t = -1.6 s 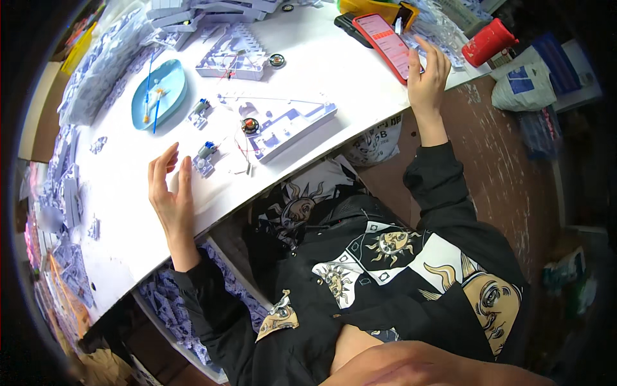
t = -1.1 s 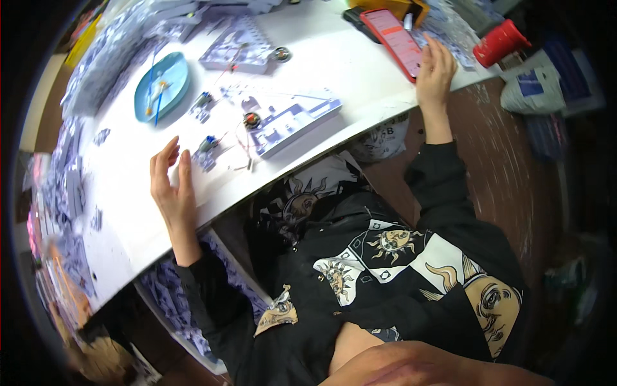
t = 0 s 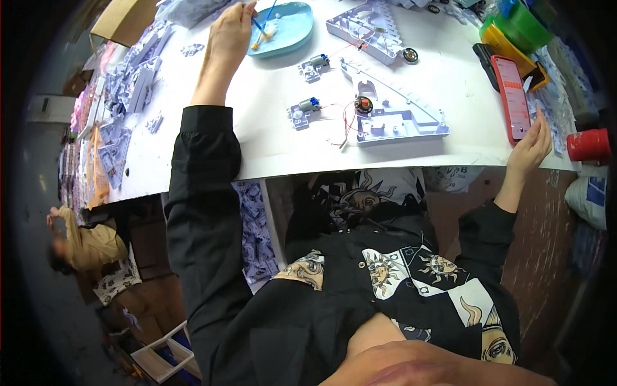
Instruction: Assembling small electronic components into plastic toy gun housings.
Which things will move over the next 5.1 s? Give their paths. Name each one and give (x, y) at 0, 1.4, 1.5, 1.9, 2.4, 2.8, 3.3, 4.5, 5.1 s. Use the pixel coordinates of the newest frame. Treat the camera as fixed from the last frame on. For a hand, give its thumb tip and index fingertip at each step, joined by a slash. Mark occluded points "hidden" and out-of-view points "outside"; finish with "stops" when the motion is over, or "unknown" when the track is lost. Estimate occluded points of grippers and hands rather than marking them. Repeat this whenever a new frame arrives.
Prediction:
blue grease brush: (258, 26) (302, 63) (302, 65) (295, 62) (296, 58) (287, 63) (296, 66) (283, 124) (297, 120)
left hand: (236, 31)/(236, 10) (292, 47)/(291, 49) (291, 46)/(289, 49) (283, 42)/(283, 47) (285, 42)/(284, 47) (276, 44)/(275, 49) (289, 46)/(286, 50) (262, 114)/(265, 118) (284, 119)/(281, 119)
right hand: (536, 121)/(537, 106) (325, 58)/(324, 56) stops

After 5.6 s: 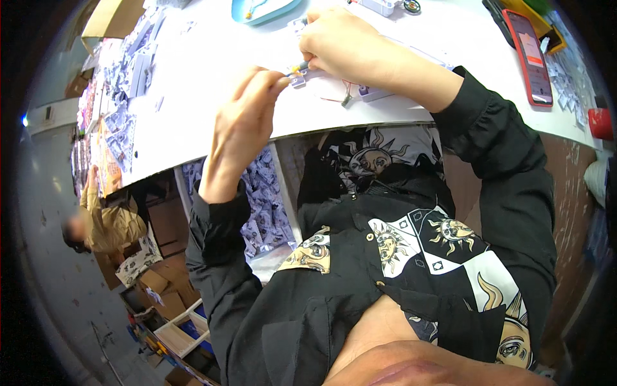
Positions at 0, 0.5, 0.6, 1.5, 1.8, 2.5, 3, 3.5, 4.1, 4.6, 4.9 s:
blue grease brush: (288, 74) (286, 85) (291, 86) (280, 82) (283, 90) (250, 14) (257, 16) stops
left hand: (274, 80)/(275, 79) (293, 113)/(292, 103) (296, 114)/(293, 103) (286, 107)/(284, 99) (289, 117)/(286, 108) (242, 24)/(233, 14) (212, 102)/(174, 101) (214, 104)/(177, 104) (179, 108)/(170, 101) (217, 37)/(212, 24) (205, 42)/(199, 29)
right hand: (327, 57)/(330, 55) (323, 60)/(323, 55) (317, 60)/(317, 53) (314, 60)/(312, 50) (314, 59)/(312, 50) (316, 54)/(316, 33) (528, 67)/(534, 59) (543, 77)/(553, 75) (469, 63)/(485, 46) (443, 20)/outside outside

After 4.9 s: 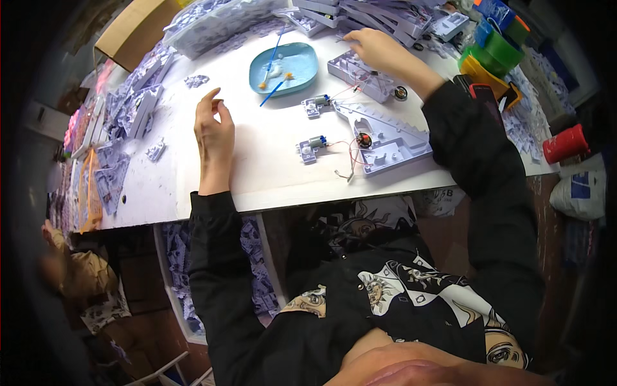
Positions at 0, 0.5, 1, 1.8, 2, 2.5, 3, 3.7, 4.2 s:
lavender gearbox cover: hidden hidden (329, 109) (274, 130) (294, 113) (299, 104) stops
left hand: (221, 103)/(218, 89) (218, 106)/(217, 91) (285, 139)/(279, 114) (285, 148)/(268, 121) (294, 132)/(283, 97) (293, 120)/(298, 94) (294, 118)/(302, 94) (301, 115)/(311, 98) (299, 116)/(304, 97)
right hand: (352, 48)/(348, 39) (346, 47)/(341, 39) (336, 129)/(329, 78) (321, 117)/(315, 99) (333, 97)/(329, 92) (335, 98)/(334, 97) (332, 99)/(333, 93) (333, 102)/(335, 96) (331, 97)/(326, 94)

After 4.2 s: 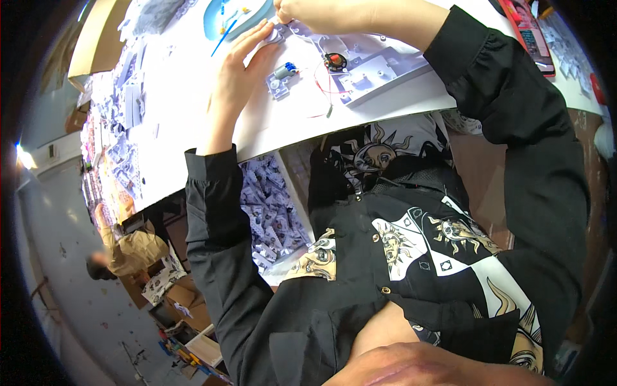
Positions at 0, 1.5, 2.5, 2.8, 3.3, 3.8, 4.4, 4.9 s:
small motor gearbox assembly: (278, 33) outside outside outside hidden hidden hidden hidden
lavender gearbox cover: (272, 37) outside outside hidden hidden hidden hidden hidden
left hand: (273, 46)/(272, 23) outside outside outside outside (262, 52)/(243, 31) (202, 157)/(188, 147) (160, 31)/(158, 20)
right hand: (300, 13)/(297, 12) outside outside outside outside outside outside (465, 62)/(474, 35)

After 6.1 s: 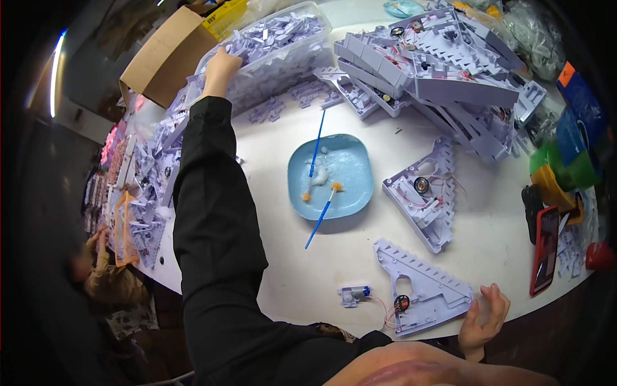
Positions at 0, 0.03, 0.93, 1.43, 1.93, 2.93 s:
bunch of lavender plastic covers: hidden hidden (512, 185) (514, 229) (514, 229) hidden
lavender gearbox cover: hidden hidden hidden hidden (469, 229) (347, 304)
left hand: (239, 61)/(223, 49) (237, 60)/(222, 49) (517, 192)/(515, 157) (496, 218)/(517, 177) (378, 335)/(380, 313) (335, 324)/(349, 325)
right hand: (475, 302)/(491, 286) (474, 302)/(491, 287) (473, 297)/(491, 279) (465, 296)/(483, 283) (475, 240)/(478, 230) (366, 282)/(355, 283)

